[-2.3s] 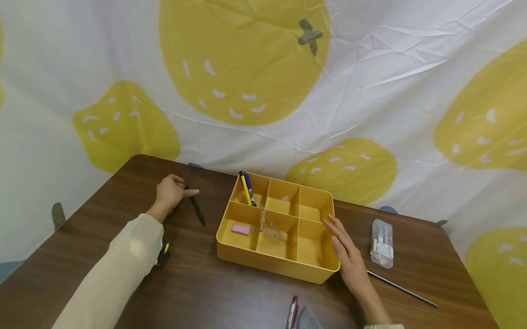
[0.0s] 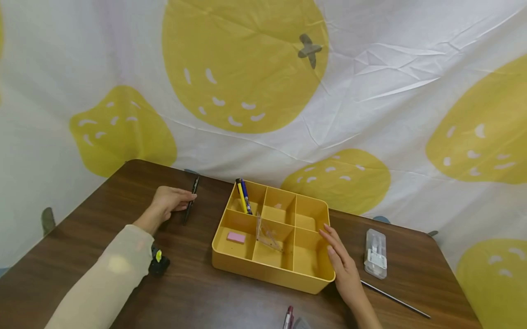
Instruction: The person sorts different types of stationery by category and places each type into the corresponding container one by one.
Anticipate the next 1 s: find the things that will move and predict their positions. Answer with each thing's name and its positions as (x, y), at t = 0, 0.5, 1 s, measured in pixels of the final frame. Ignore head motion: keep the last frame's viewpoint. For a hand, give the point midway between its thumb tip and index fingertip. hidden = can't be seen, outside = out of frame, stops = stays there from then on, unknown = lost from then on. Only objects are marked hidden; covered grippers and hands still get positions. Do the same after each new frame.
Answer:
black pen: (191, 198) (197, 198) (195, 186)
left hand: (201, 193) (204, 189) (200, 179)

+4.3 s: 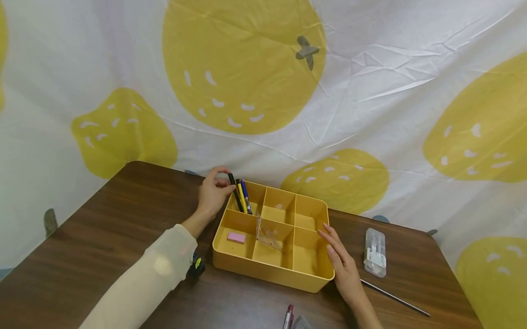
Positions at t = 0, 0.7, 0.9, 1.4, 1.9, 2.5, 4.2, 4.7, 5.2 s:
left hand: (238, 178) (240, 181) (239, 182) (237, 186) (224, 201) (219, 214) (296, 309) unknown

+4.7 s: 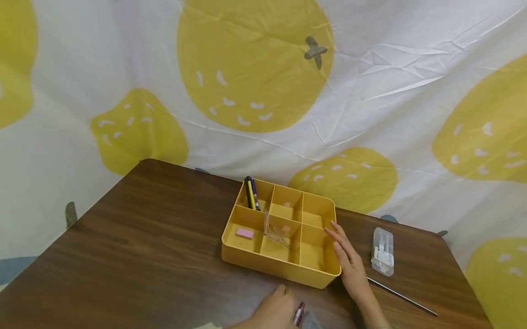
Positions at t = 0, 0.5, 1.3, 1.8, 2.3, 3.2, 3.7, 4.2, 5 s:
clear pen with dark red cap: hidden hidden (301, 307) (310, 310) (308, 308) (279, 244) (257, 200) (247, 180) (240, 181)

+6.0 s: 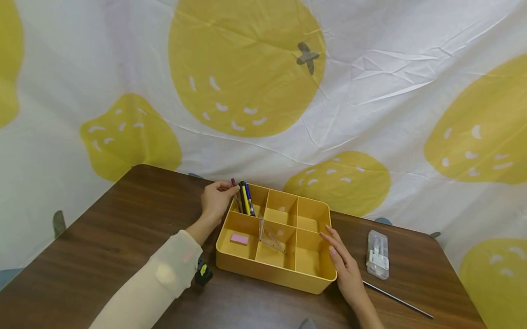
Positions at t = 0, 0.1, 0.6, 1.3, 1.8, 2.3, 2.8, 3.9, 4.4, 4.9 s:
left hand: (241, 185) (242, 186) (241, 189) (240, 191) (242, 203) (246, 218) (243, 217) stops

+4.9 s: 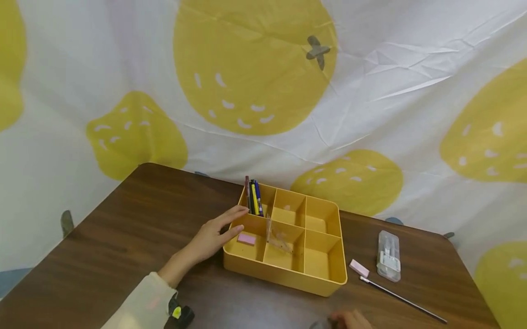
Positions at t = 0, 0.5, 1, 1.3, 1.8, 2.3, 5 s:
clear plastic protractor: (319, 324) (319, 322) (318, 322) (313, 321) (310, 323) (312, 324) (307, 311)
right hand: (330, 314) (318, 311) (321, 313) (325, 314) (320, 316) (322, 316) (307, 303)

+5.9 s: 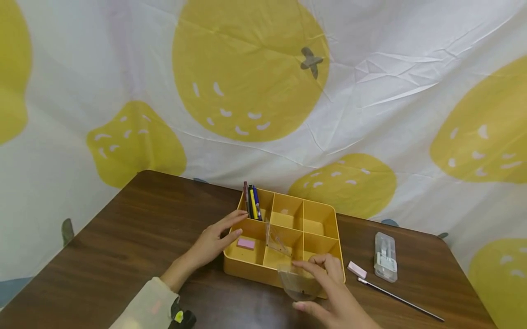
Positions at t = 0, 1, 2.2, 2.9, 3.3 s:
clear plastic protractor: (299, 282) (284, 253) (284, 252) (279, 255) (279, 255)
right hand: (295, 277) (280, 252) stops

